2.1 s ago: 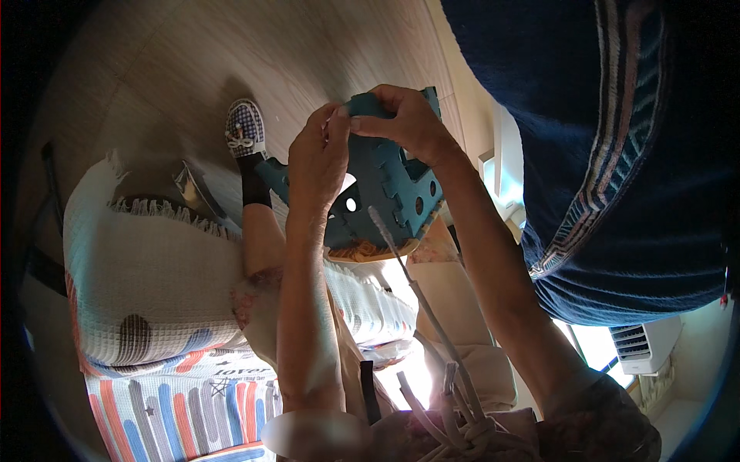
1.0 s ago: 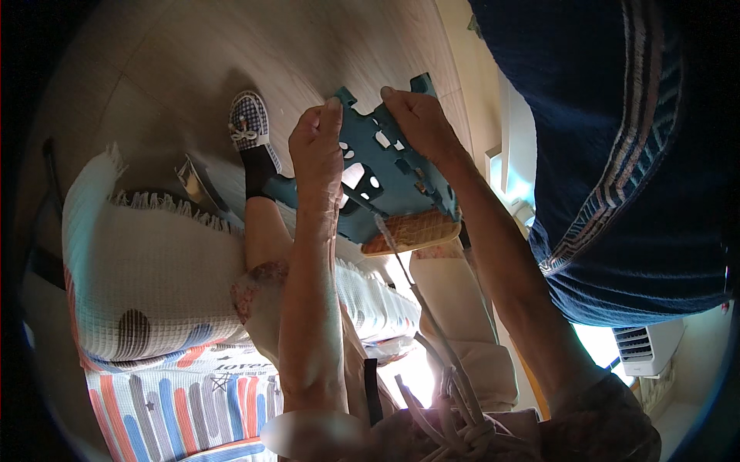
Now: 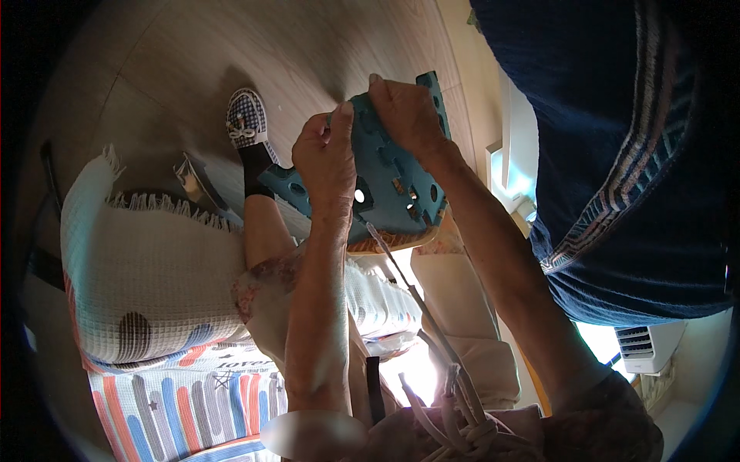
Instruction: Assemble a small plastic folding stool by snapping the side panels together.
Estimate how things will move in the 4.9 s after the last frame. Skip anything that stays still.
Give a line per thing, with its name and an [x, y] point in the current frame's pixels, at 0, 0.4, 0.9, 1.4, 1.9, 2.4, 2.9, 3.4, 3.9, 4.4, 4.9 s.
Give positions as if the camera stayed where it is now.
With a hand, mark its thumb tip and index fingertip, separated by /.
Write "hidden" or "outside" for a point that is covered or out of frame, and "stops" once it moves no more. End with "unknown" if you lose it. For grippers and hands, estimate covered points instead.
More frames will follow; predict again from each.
right hand: [375, 81]/[381, 102] [386, 84]/[397, 112] [381, 87]/[387, 109] [381, 98]/[381, 89] [380, 84]/[386, 110] [381, 85]/[395, 114] [382, 95]/[384, 91] [378, 103]/[378, 87] [384, 85]/[395, 106] [375, 85]/[389, 97] [371, 93]/[370, 99]

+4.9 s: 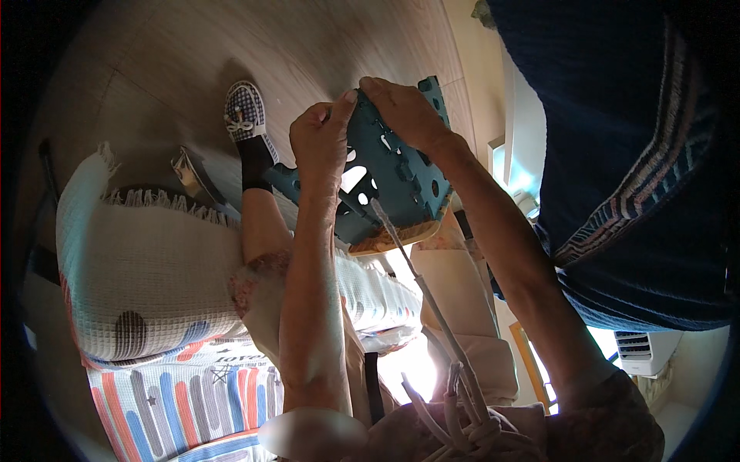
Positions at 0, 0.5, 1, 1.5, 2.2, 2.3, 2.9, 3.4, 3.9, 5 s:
teal plastic folding stool with yellow seat: [368, 169] [368, 167] [374, 168] [366, 178] [358, 149] [357, 147] [356, 148] [356, 148] [354, 147] [348, 151]
left hand: [353, 90]/[354, 113] [352, 95]/[349, 118] [364, 110]/[351, 118] [368, 120]/[356, 122] [359, 121]/[347, 116] [353, 122]/[343, 117] [346, 125]/[337, 120] [353, 128]/[343, 116] [359, 131]/[345, 110] [379, 149]/[373, 153]
right hand: [370, 87]/[369, 94] [374, 102]/[368, 79] [365, 101]/[367, 98] [383, 134]/[377, 97] [390, 139]/[385, 118] [384, 137]/[379, 120] [369, 144]/[374, 123] [367, 144]/[376, 127] [367, 140]/[379, 122] [362, 138]/[374, 125]

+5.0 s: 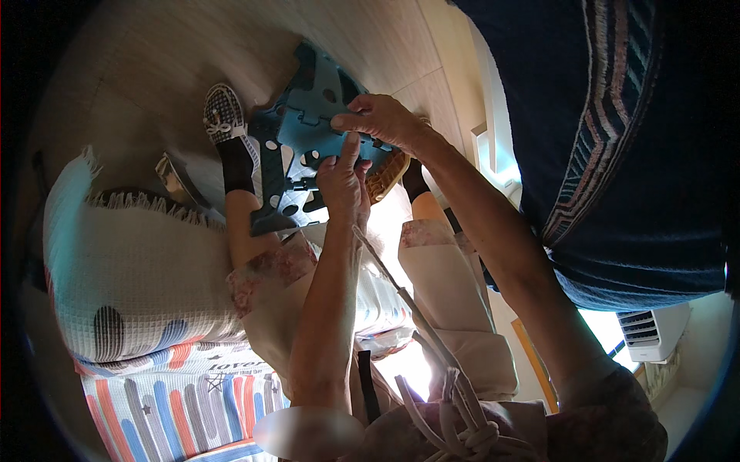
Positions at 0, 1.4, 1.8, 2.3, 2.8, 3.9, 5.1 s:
teal plastic folding stool with yellow seat: [324, 141] [323, 139] [319, 140] [321, 140] [320, 141] [308, 130] [295, 127]
left hand: [352, 135]/[350, 141] [347, 134]/[355, 152] [344, 134]/[358, 157] [354, 137]/[357, 147] [355, 140]/[352, 147] [304, 123]/[323, 130] [280, 110]/[306, 128]
right hand: [335, 125]/[351, 115] [332, 126]/[349, 126] [325, 127]/[334, 134] [330, 122]/[342, 129] [333, 125]/[340, 130] [351, 132]/[339, 106] [319, 122]/[325, 93]

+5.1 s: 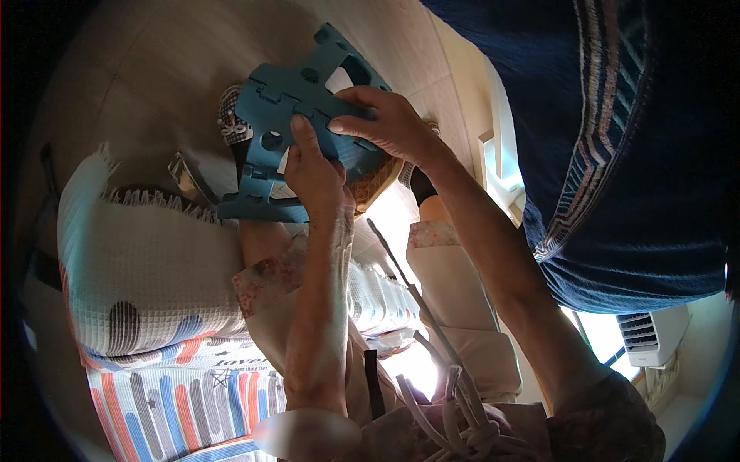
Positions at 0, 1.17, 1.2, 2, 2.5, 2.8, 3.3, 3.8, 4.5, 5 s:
teal plastic folding stool with yellow seat: [312, 133] [322, 123] [322, 123] [328, 113] [314, 112] [309, 103] [308, 99] [301, 101] [309, 101] [307, 100]
left hand: [298, 117]/[323, 134] [363, 114]/[348, 130] [360, 113]/[345, 131] [360, 126]/[341, 146] [334, 105]/[323, 114] [277, 144]/[275, 148] [330, 159]/[303, 147] [326, 103]/[319, 100] [327, 89]/[317, 112] [328, 81]/[336, 105]
right hand: [336, 129]/[340, 100] [354, 96]/[338, 77] [353, 97]/[337, 77] [393, 130]/[365, 79] [343, 132]/[353, 114] [354, 110]/[357, 109] [363, 108]/[356, 107] [359, 104]/[353, 114] [359, 96]/[355, 105] [355, 111]/[365, 118]

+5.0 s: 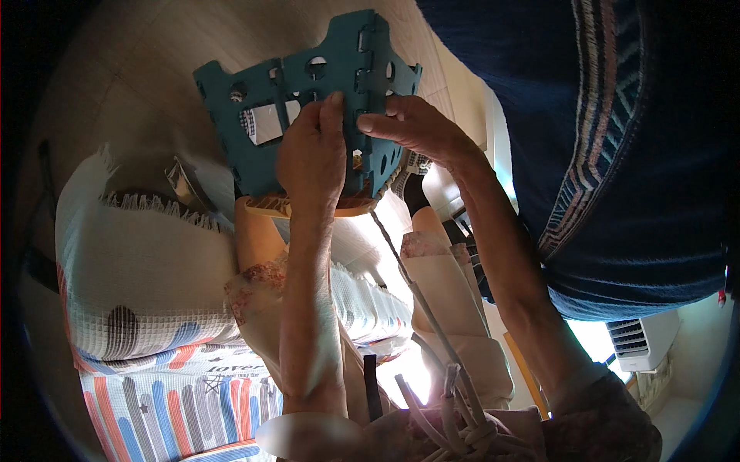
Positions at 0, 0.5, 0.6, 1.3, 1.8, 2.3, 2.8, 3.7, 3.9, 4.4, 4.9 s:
teal plastic folding stool with yellow seat: [312, 113] [307, 122] [307, 122] [333, 93] [345, 94] [343, 99] [342, 102] [344, 110] [345, 105] [341, 104] [329, 112]
left hand: [335, 96]/[339, 118] [318, 112]/[321, 141] [323, 108]/[318, 136] [285, 143]/[285, 137] [318, 159]/[317, 151] [343, 163]/[336, 159] [333, 159]/[324, 155] [345, 156]/[350, 156] [366, 167]/[357, 160] [362, 175]/[335, 164] [351, 178]/[318, 175]
right hand: [358, 126]/[366, 132] [342, 152]/[353, 144] [351, 180]/[345, 144] [366, 170]/[361, 144] [377, 166]/[375, 143] [390, 164]/[382, 141] [385, 160]/[379, 140] [381, 173]/[379, 146] [385, 164]/[383, 141] [372, 150]/[374, 138] [361, 149]/[363, 138]

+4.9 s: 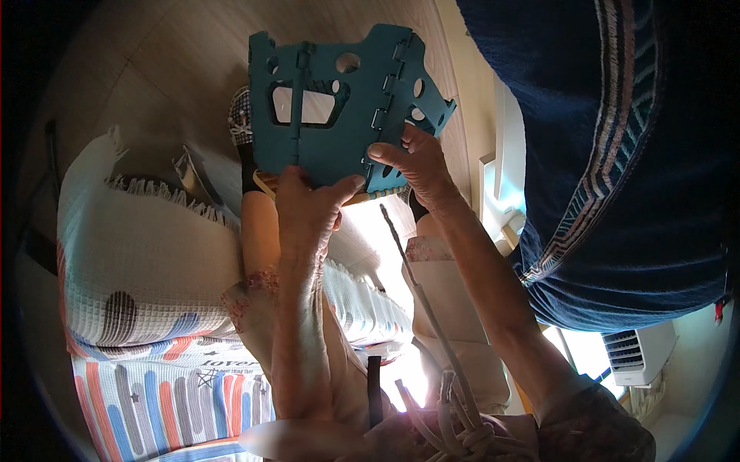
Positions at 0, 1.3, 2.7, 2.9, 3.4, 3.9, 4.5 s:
teal plastic folding stool with yellow seat: [341, 111] [343, 106] [306, 97] stops
left hand: [360, 179]/[327, 173] [346, 177]/[321, 168] [310, 130]/[303, 129] [310, 135]/[304, 134] [310, 144]/[308, 139] stops
right hand: [372, 150]/[373, 139] [357, 182]/[368, 154] [328, 123]/[336, 117] [330, 125]/[339, 123] [343, 127]/[339, 118] [347, 128]/[344, 117] [340, 140]/[340, 122]

